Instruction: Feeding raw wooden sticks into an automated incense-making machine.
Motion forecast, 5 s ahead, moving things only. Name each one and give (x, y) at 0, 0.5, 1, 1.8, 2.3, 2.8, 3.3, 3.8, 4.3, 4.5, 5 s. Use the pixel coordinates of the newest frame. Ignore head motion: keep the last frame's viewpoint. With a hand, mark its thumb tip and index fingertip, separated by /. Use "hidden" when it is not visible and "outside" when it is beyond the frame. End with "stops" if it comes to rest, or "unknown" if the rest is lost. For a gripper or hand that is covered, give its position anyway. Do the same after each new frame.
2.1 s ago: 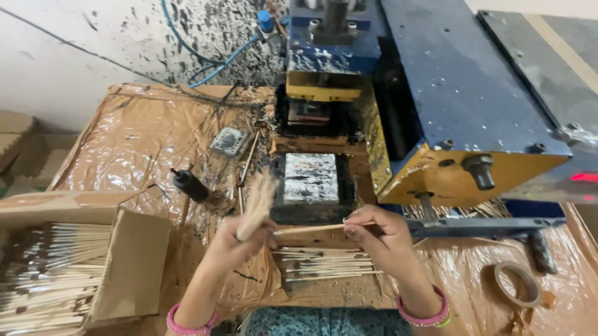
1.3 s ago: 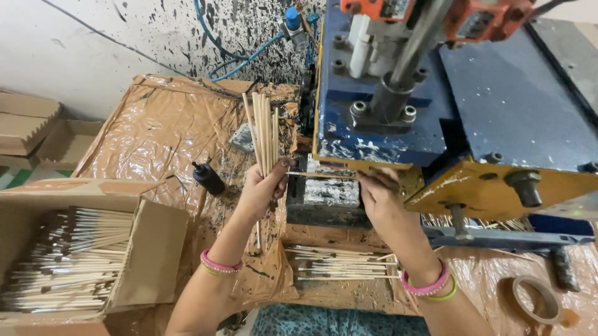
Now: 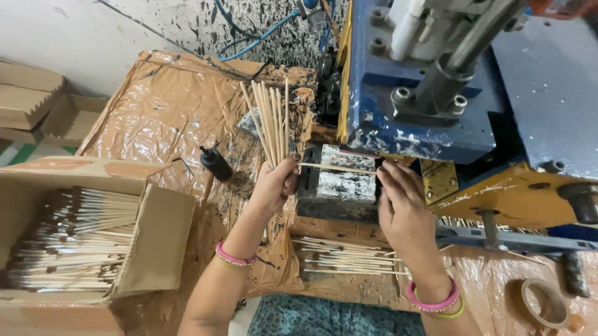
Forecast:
bundle of wooden-handled brushes: (273, 135) (241, 170) (299, 225) (273, 135) (231, 239) (253, 127) (277, 125) (252, 243) (259, 124) (268, 117) (265, 151)
thin wooden-handled brush: (336, 168) (363, 188) hidden hidden hidden hidden hidden hidden hidden hidden hidden
thin wooden-handled brush: hidden hidden (367, 233) (337, 164) hidden hidden hidden hidden hidden hidden hidden
thin wooden-handled brush: hidden hidden hidden hidden hidden (323, 165) (340, 164) hidden hidden hidden hidden
thin wooden-handled brush: hidden hidden hidden hidden hidden hidden hidden hidden (326, 167) (334, 158) (350, 165)
left hand: (294, 161)/(291, 170) (267, 184)/(275, 177) (300, 236)/(302, 238) (291, 159)/(293, 170) (247, 246)/(254, 241) (277, 153)/(276, 169) (298, 153)/(296, 164) (275, 233)/(284, 236) (285, 156)/(284, 169) (292, 148)/(289, 162) (282, 177)/(289, 175)
right hand: (381, 192)/(380, 173) (419, 217)/(415, 209) (404, 234)/(400, 227) (381, 178)/(379, 166) (445, 243)/(467, 237) (366, 184)/(354, 170) (386, 177)/(384, 166) (430, 238)/(443, 222) (381, 184)/(366, 167) (382, 176)/(377, 162) (402, 190)/(396, 178)

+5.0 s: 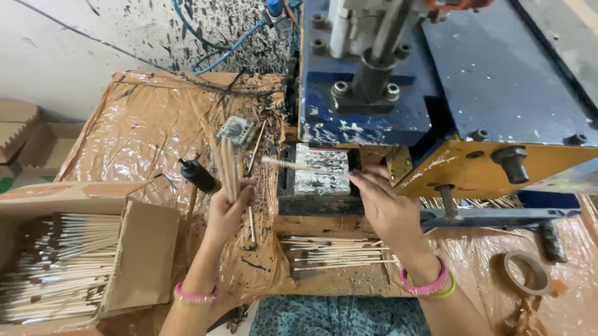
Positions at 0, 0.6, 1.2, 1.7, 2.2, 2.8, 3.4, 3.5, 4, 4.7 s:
bundle of wooden-handled brushes: (227, 168) (287, 247) (224, 142) (194, 221) (247, 191) (231, 140) (198, 244) (254, 255) (224, 134) (202, 178)
thin wooden-handled brush: hidden (326, 233) (295, 169) hidden hidden hidden hidden hidden hidden hidden
thin wooden-handled brush: hidden hidden hidden hidden (302, 216) (289, 170) hidden hidden hidden hidden
thin wooden-handled brush: hidden hidden hidden hidden hidden hidden hidden hidden (288, 165) (322, 184)
left hand: (250, 191)/(256, 188) (277, 250)/(281, 242) (254, 165)/(253, 176) (217, 224)/(222, 211) (258, 217)/(261, 227) (257, 166)/(256, 175) (216, 252)/(215, 247) (258, 261)/(258, 253) (246, 160)/(251, 174) (227, 196)/(238, 187)
right hand: (361, 184)/(354, 173) (332, 239)/(329, 232) (340, 182)/(336, 164) (434, 212)/(439, 199) (348, 212)/(343, 206) (339, 182)/(334, 166) (433, 219)/(440, 204) (360, 239)/(361, 217) (332, 177)/(321, 167) (385, 197)/(378, 190)

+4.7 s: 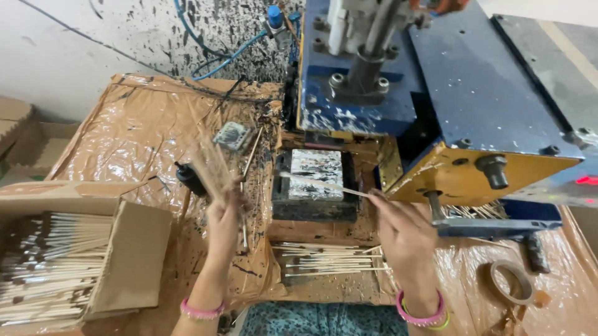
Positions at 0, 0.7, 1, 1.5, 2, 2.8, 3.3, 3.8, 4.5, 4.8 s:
bundle of wooden-handled brushes: (213, 171) (234, 153) (243, 129) (214, 212) (311, 271) (247, 136) (199, 247) (235, 142) (241, 157) (191, 240)
thin wooden-handled brush: hidden (289, 185) (303, 163) (337, 179) hidden hidden hidden hidden hidden hidden
thin wooden-handled brush: hidden hidden hidden hidden (329, 248) (305, 164) hidden hidden hidden hidden
thin wooden-handled brush: hidden hidden hidden hidden hidden hidden hidden (294, 174) (314, 165) hidden
left hand: (236, 190)/(247, 183) (245, 185)/(249, 198) (266, 159)/(261, 173) (227, 225)/(229, 213) (289, 265)/(296, 254) (264, 159)/(267, 174) (211, 253)/(215, 248) (250, 172)/(252, 185) (249, 178)/(255, 176) (207, 246)/(207, 238)
right hand: (389, 202)/(383, 195) (334, 189)/(325, 185) (345, 178)/(340, 162) (387, 200)/(384, 189) (338, 248)/(334, 240) (343, 172)/(342, 161) (413, 222)/(423, 202) (343, 185)/(330, 174) (364, 185)/(359, 175) (428, 219)/(439, 205)

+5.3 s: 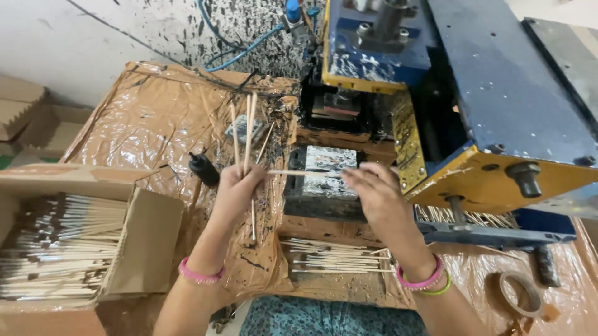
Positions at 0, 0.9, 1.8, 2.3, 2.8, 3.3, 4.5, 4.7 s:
bundle of wooden-handled brushes: (243, 140) (216, 191) (259, 138) (233, 160) hidden hidden hidden hidden
thin wooden-handled brush: hidden hidden (316, 168) (347, 186) hidden hidden hidden hidden
thin wooden-handled brush: hidden hidden hidden hidden (323, 232) (314, 163) hidden hidden
thin wooden-handled brush: hidden hidden hidden hidden (277, 214) (258, 137) (311, 171) (312, 167)
left hand: (264, 169)/(264, 181) (226, 209)/(231, 199) (276, 160)/(278, 173) (241, 184)/(248, 171) (279, 236)/(283, 243) (273, 156)/(273, 168) (273, 164)/(274, 176) (273, 160)/(273, 173)
right hand: (356, 188)/(344, 176) (443, 227)/(446, 223) (358, 186)/(355, 170) (402, 209)/(398, 201) (366, 236)/(363, 229) (356, 181)/(353, 164) (361, 186)/(349, 172) (357, 186)/(349, 166)

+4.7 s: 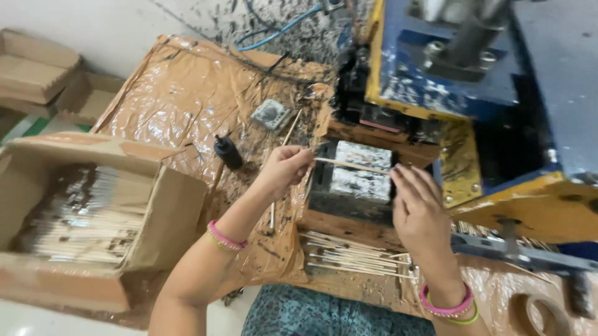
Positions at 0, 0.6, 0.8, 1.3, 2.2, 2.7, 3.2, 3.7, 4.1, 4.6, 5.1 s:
thin wooden-handled brush: (352, 165) (351, 182) (351, 186) (286, 250) (422, 244) hidden hidden hidden hidden hidden hidden
thick bundle of wooden-handled brushes: hidden hidden hidden hidden (112, 157) (302, 258) (271, 115) (279, 160) (226, 241) (261, 247) (250, 210)
thin wooden-handled brush: hidden hidden hidden hidden hidden hidden (339, 164) (367, 181) hidden hidden hidden
thin wooden-handled brush: hidden hidden hidden hidden hidden hidden hidden hidden hidden (337, 247) (356, 246)
left hand: (313, 151)/(311, 165) (342, 122)/(335, 134) (175, 156)/(176, 155) (70, 214)/(86, 202) (182, 236)/(191, 233) (299, 250)/(299, 238) (295, 157)/(298, 150) (289, 185)/(293, 179) (259, 267)/(264, 250) (302, 208)/(298, 202) (284, 239)/(286, 234)
right hand: (398, 193)/(393, 171) (348, 192)/(339, 181) (358, 209)/(346, 194) (344, 267)/(337, 254) (464, 284)/(468, 277) (370, 256)/(377, 233) (389, 193)/(377, 176) (412, 216)/(413, 204) (435, 255)/(447, 240) (380, 249)/(373, 239) (405, 256)/(398, 246)

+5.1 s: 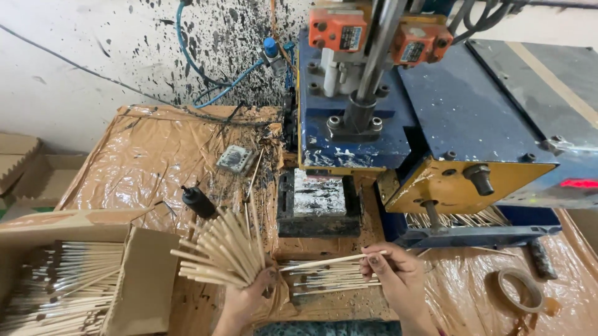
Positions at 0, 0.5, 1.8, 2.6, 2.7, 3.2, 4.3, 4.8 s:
thick bundle of wooden-handled brushes: (227, 254) (201, 189) (207, 223) (221, 161) (224, 162) (216, 180) (237, 157) (221, 193)
thin wooden-handled brush: (332, 260) (290, 196) (369, 190) hidden hidden hidden hidden hidden
thin wooden-handled brush: hidden hidden hidden hidden hidden hidden (305, 183) (327, 199)
left hand: (266, 273)/(267, 269) (248, 202)/(249, 200) (243, 242)/(244, 232) (250, 186)/(252, 179) (254, 186)/(257, 180) (247, 202)/(248, 193) (268, 183)/(268, 175) (251, 211)/(247, 194)
right hand: (375, 257)/(368, 250) (339, 205)/(326, 195) (421, 228)/(421, 224) (331, 201)/(320, 186) (333, 204)/(324, 186) (356, 207)/(349, 199) (345, 198)/(340, 180) (384, 216)/(381, 207)

